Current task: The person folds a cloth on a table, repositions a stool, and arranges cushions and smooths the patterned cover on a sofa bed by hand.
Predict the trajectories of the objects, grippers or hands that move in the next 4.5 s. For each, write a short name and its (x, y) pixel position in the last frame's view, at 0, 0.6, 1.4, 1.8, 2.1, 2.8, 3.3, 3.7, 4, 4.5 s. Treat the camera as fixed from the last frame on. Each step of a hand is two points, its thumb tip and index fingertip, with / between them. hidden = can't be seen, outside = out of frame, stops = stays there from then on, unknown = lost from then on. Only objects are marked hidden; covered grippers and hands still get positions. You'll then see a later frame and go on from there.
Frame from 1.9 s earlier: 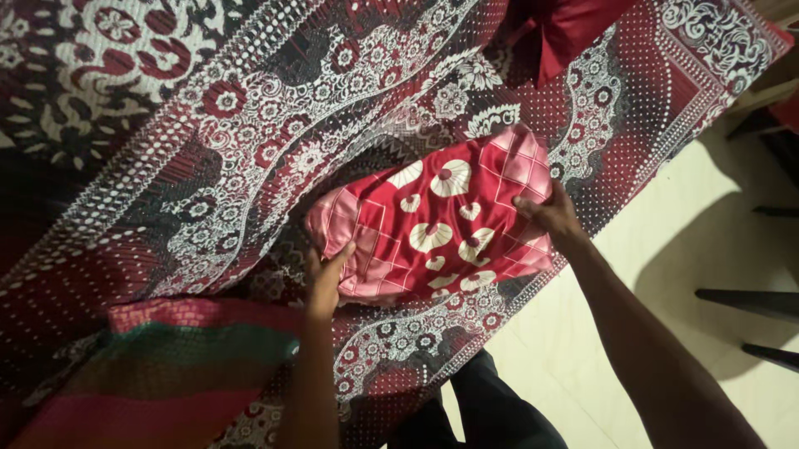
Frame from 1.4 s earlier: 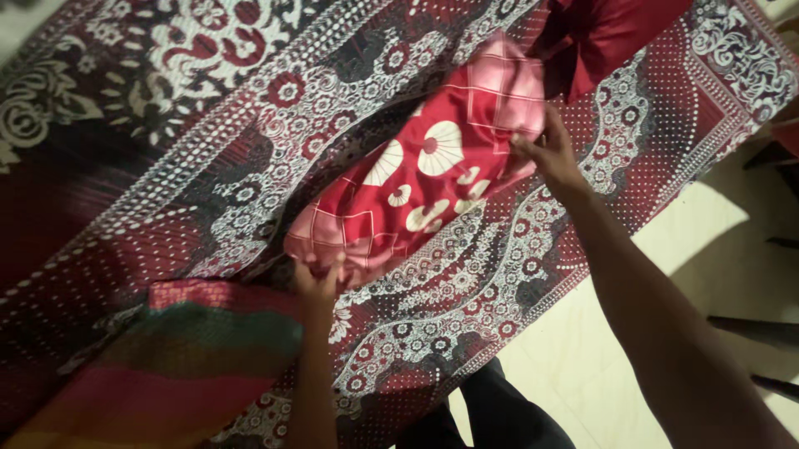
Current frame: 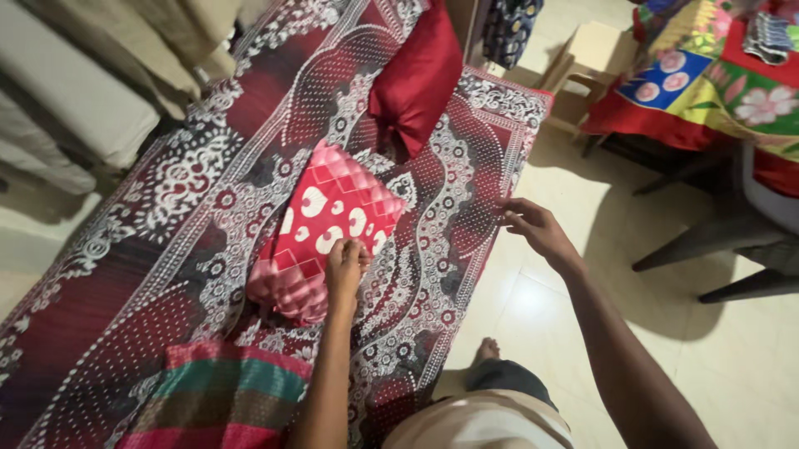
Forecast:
plain red satin cushion: (416, 81) (416, 81) (416, 81) (413, 75) (415, 80) (466, 99) (484, 115) (446, 70) (420, 71) (420, 78)
left hand: (355, 241)/(361, 248) (490, 183)/(493, 189) (464, 117)/(461, 119) (421, 118)/(408, 120) (404, 106)/(377, 112) (465, 137)/(445, 142) (459, 128)/(443, 147) (431, 106)/(408, 119) (413, 101)/(380, 109) (409, 92)/(390, 113)
right hand: (508, 215)/(499, 206) (655, 184)/(641, 177) (601, 94)/(592, 93) (531, 67)/(523, 64) (487, 34)/(473, 28) (506, 35)/(501, 46) (489, 72)/(488, 72) (480, 32)/(473, 18) (450, 40)/(443, 19) (431, 29)/(434, 32)

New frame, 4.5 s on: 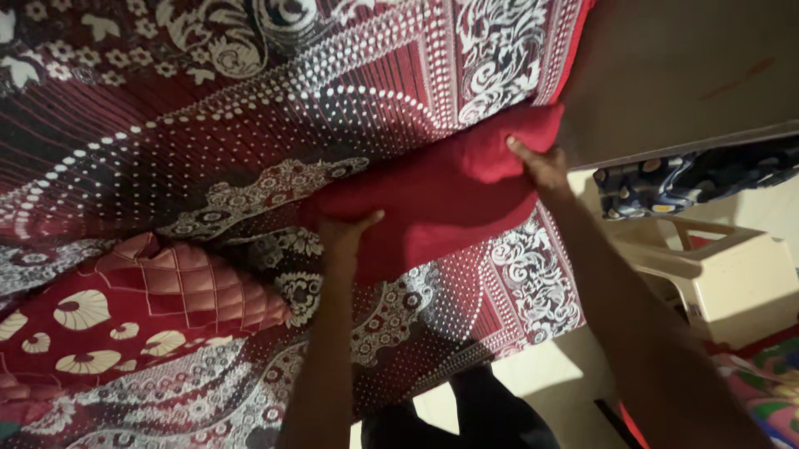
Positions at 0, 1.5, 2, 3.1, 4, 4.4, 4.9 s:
plain red satin cushion: (431, 197) (404, 246) stops
maroon patterned sofa cover: (212, 200) (118, 179) (115, 191) (204, 371) stops
left hand: (381, 223)/(352, 206) outside outside (183, 189)/(118, 152) (429, 286)/(429, 257) (451, 307)/(447, 276) (336, 359)/(329, 333)
right hand: (509, 145)/(517, 143) outside outside (434, 115)/(454, 55) (530, 280)/(559, 264) (467, 313)/(490, 294) (461, 345)/(483, 321)

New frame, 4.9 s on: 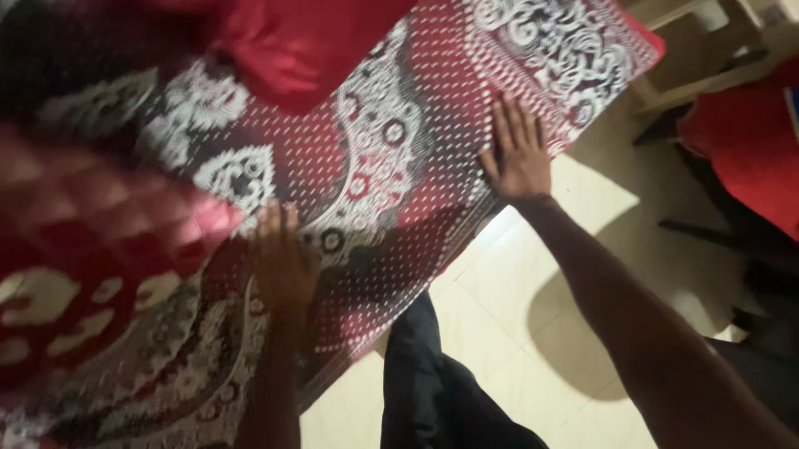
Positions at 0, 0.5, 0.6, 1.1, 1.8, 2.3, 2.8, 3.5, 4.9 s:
left hand: (316, 238)/(290, 208) (226, 436)/(180, 431) (235, 437)/(198, 426) (271, 177)/(224, 138) (336, 374)/(328, 338) (253, 367)/(213, 340) outside outside outside
right hand: (478, 154)/(495, 106) (321, 218)/(317, 172) (283, 263)/(262, 221) (320, 384)/(285, 372) (267, 261)/(240, 214) (297, 363)/(265, 348) (193, 448)/(162, 416) outside outside

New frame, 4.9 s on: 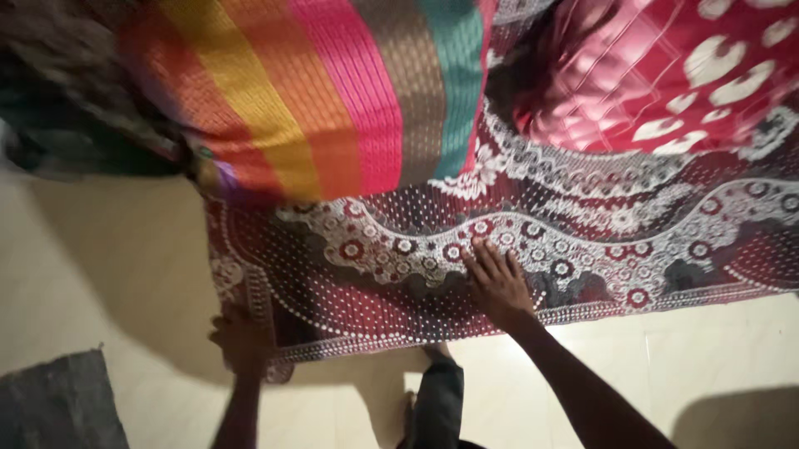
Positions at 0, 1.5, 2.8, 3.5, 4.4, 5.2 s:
maroon patterned sofa cover: (537, 193) (537, 193) (334, 55) outside (353, 41) (325, 42)
left hand: (251, 310)/(239, 307) outside outside outside outside outside
right hand: (468, 284)/(466, 251) outside outside outside outside outside

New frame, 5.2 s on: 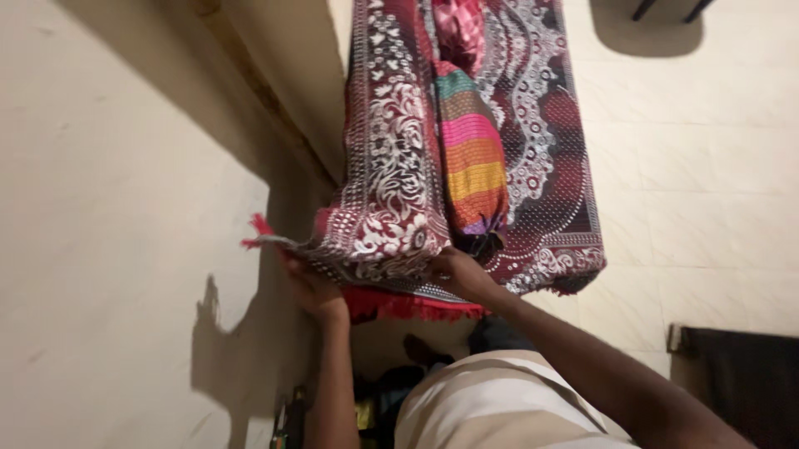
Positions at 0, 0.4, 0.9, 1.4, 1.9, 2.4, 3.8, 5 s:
maroon patterned sofa cover: (506, 112) (514, 119) (523, 149) (520, 205) (526, 216) (530, 215) (535, 189) (366, 11)
left hand: (298, 255)/(290, 243) (339, 264)/(332, 259) (488, 348)/(481, 348) (426, 304)/(421, 318) (499, 292)/(488, 293) (498, 273)/(508, 251) (453, 302)/(443, 276) (667, 200)/(662, 210)
right hand: (425, 278)/(426, 268) (468, 302)/(455, 288) (543, 313)/(535, 313) (524, 295)/(516, 299) (558, 271)/(566, 282) (549, 281)/(543, 277) (554, 243)/(575, 220) (786, 253)/(775, 241)

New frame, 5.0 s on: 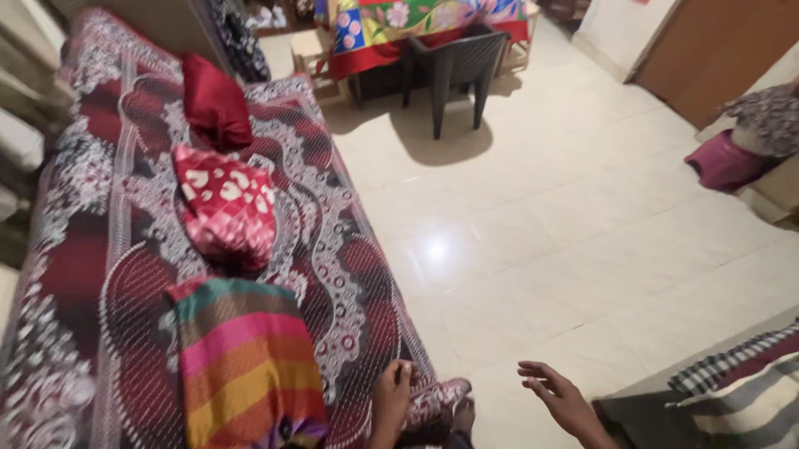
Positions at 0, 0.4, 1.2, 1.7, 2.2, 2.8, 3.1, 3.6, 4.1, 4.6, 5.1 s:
left hand: (407, 364)/(411, 372) (449, 247)/(457, 253) (523, 81)/(528, 92) (555, 33)/(560, 42) outside outside outside outside outside outside outside
right hand: (527, 379)/(520, 364) (569, 265)/(562, 257) (622, 110)/(614, 113) (640, 52)/(633, 56) outside/(646, 1) outside outside outside outside outside outside

